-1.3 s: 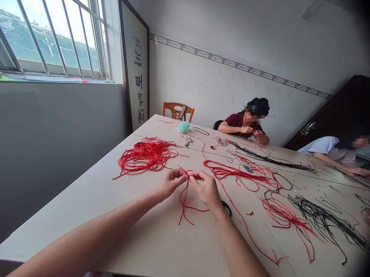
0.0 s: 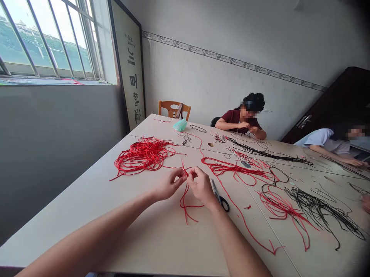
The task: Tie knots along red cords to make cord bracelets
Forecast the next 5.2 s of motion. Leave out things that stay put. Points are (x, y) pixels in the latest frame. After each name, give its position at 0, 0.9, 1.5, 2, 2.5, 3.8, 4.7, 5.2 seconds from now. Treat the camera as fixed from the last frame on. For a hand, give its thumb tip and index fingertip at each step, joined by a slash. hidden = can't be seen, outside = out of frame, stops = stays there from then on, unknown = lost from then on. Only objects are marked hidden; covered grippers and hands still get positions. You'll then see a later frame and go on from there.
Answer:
partly knotted red cord: (187, 176) (184, 175) (177, 169) (186, 179) (179, 170) (170, 163) (156, 166) (149, 166)
left hand: (186, 176)/(185, 180) (187, 176)/(185, 179) (184, 166)/(183, 169) (190, 180)/(192, 182) (183, 168)/(183, 171) (171, 159)/(174, 160) (155, 150)/(157, 151) (153, 151)/(153, 152)
right hand: (191, 175)/(190, 177) (189, 176)/(188, 176) (189, 174)/(188, 175) (190, 171)/(188, 174) (186, 153)/(184, 155) (195, 142)/(195, 143) (153, 177)/(156, 176) (158, 187)/(157, 191)

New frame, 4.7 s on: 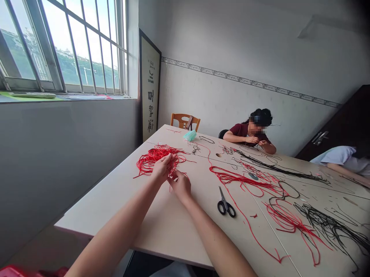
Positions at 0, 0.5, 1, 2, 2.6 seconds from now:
right hand: (169, 177)/(171, 177) (173, 186)/(172, 189) (165, 202)/(164, 206) (174, 194)/(173, 197) (170, 200)/(172, 204)

